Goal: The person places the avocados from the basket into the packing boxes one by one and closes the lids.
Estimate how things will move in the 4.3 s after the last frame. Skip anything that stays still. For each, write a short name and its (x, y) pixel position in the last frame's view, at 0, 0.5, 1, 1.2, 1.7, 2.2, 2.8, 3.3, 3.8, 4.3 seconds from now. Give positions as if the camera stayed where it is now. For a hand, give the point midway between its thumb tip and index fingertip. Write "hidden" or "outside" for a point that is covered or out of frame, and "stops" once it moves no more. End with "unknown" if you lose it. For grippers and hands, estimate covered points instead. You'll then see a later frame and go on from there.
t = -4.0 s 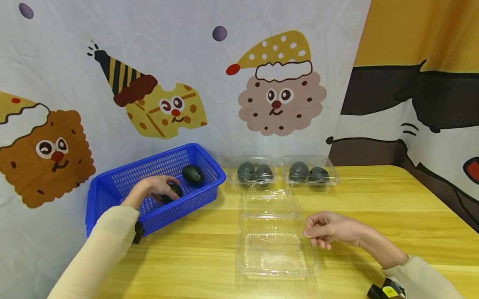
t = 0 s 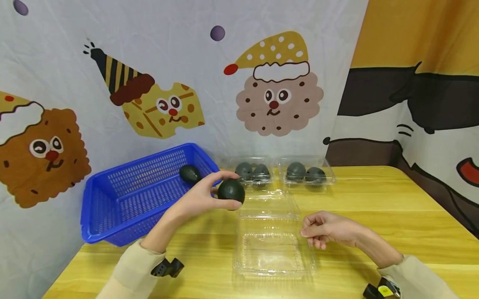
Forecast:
dark green avocado: (231, 193) (243, 199) (255, 209) (260, 216) (272, 232) (280, 243) (284, 248) (287, 250) stops
left hand: (241, 191) (253, 198) (266, 210) (272, 218) (285, 237) (293, 247) (298, 251) (301, 249) (295, 243) (290, 236)

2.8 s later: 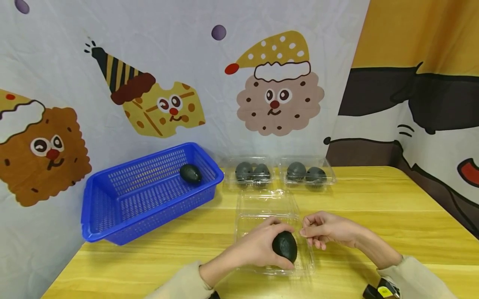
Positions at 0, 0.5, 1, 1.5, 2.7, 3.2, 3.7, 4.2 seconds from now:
left hand: (298, 251) (301, 249) (296, 243) (290, 236) (259, 176) (242, 158) (225, 143) (206, 135)

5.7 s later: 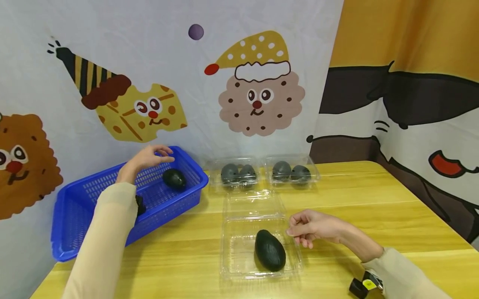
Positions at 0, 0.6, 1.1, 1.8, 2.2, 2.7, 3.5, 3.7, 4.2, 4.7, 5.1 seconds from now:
dark green avocado: (174, 179) (175, 178) (177, 183) (176, 182) (175, 175) (173, 165) (176, 153) (179, 153) (191, 159) (205, 171) (217, 182)
left hand: (173, 157) (176, 175) (176, 184) (177, 183) (176, 177) (174, 167) (177, 154) (179, 154) (192, 160) (208, 172) (218, 184)

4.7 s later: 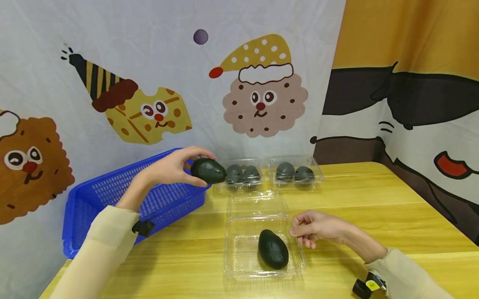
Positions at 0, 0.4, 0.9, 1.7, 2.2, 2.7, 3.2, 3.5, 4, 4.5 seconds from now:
dark green avocado: (208, 171) (219, 182) (231, 198) (242, 225) (245, 241) (247, 248) (249, 250) (250, 249) (249, 250) (246, 253)
left hand: (212, 173) (222, 185) (234, 200) (245, 227) (250, 243) (251, 252) (253, 252) (253, 250) (255, 241) (247, 221)
right hand: (296, 237) (297, 237) (296, 237) (297, 237) (296, 237) (296, 237) (296, 237) (296, 236) (297, 232) (297, 219)

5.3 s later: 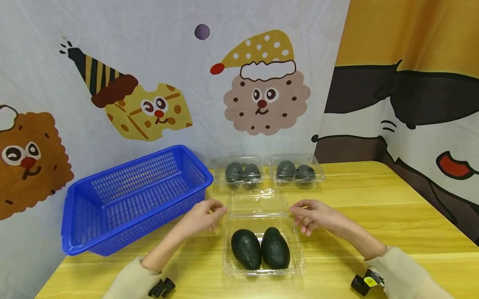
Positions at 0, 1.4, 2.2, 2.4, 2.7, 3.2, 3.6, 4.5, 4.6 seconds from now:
left hand: (228, 210) (231, 226) (230, 219) (230, 218) stops
right hand: (293, 210) (290, 220) (291, 216) (291, 215) (292, 213) stops

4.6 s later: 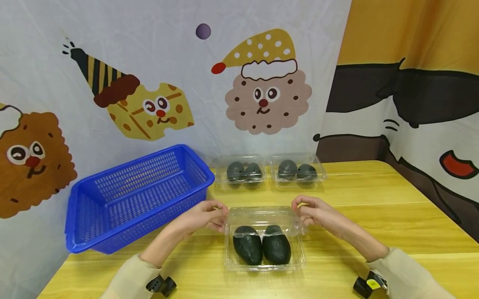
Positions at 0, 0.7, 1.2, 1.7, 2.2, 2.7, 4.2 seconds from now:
dark green avocado: (276, 245) (276, 245) (277, 243) (276, 234) (274, 225) (272, 217) (271, 214)
dark green avocado: (248, 245) (248, 245) (248, 244) (248, 235) (248, 225) (247, 218) (246, 215)
clear plastic clamshell box: (264, 239) (265, 242) (263, 239) (263, 231) (262, 222) (260, 215) (259, 211)
left hand: (229, 214) (230, 220) (230, 226) (230, 221) (230, 216) (229, 212) (234, 233)
right hand: (297, 212) (300, 222) (298, 225) (296, 218) (293, 211) (293, 206) (294, 231)

